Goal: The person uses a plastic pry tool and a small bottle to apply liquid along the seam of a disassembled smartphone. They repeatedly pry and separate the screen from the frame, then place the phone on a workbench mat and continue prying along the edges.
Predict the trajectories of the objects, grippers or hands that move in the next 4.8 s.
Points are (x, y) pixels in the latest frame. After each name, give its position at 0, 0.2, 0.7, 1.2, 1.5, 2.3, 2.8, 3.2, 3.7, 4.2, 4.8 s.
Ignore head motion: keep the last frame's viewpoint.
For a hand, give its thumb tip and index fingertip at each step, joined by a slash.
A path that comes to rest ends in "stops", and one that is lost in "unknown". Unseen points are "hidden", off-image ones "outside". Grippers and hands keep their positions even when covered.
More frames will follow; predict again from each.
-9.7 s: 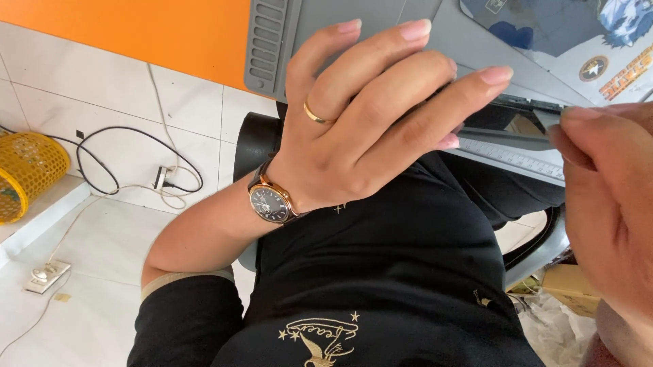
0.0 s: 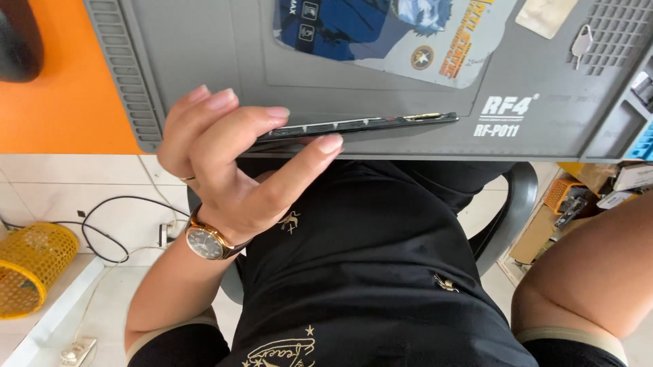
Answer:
black smartphone: (342, 128) (350, 131) (328, 130) (268, 146) (305, 131) (308, 129) (301, 127) (298, 130) (311, 128) (302, 124) (302, 127)
printed plastic pry card with pale blue back: (393, 33) (393, 33) (414, 152) (434, 264) (282, 293) (250, 279) (257, 274) (252, 277) (273, 273) (282, 279) (271, 276)
left hand: (334, 133)/(307, 136) (337, 135)/(327, 147) (295, 135)/(319, 142) (248, 140)/(285, 151) (236, 146)/(286, 147) (260, 142)/(303, 141) (255, 148)/(297, 141) (249, 152)/(286, 140) (282, 137)/(300, 140) (275, 116)/(280, 140) (293, 130)/(300, 140)

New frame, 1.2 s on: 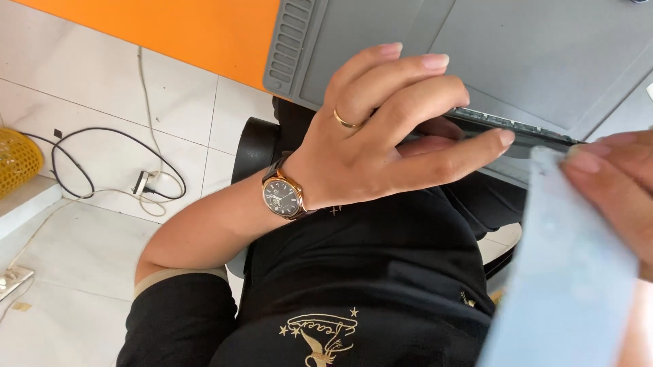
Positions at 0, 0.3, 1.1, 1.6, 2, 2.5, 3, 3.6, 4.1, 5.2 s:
printed plastic pry card with pale blue back: (561, 280) (518, 265) (537, 241) (542, 238) (545, 239) (533, 243) (557, 250) (561, 244) (531, 245) (520, 244)
left hand: (458, 111)/(505, 132) (451, 112)/(512, 129) (462, 116)/(516, 128) (453, 121)/(509, 127) (454, 122)/(509, 123) (483, 119)/(520, 127) (479, 97)/(506, 120) (488, 116)/(506, 127) (481, 109)/(510, 119) (443, 118)/(497, 138)
right hand: (577, 172)/(572, 157) (556, 168)/(564, 162) (549, 172)/(556, 155) (537, 166)/(545, 135) (535, 172)/(545, 133) (558, 164)/(541, 167) (555, 157)/(544, 166) (559, 177)/(540, 168) (546, 171)/(547, 160) (544, 191)/(540, 175)

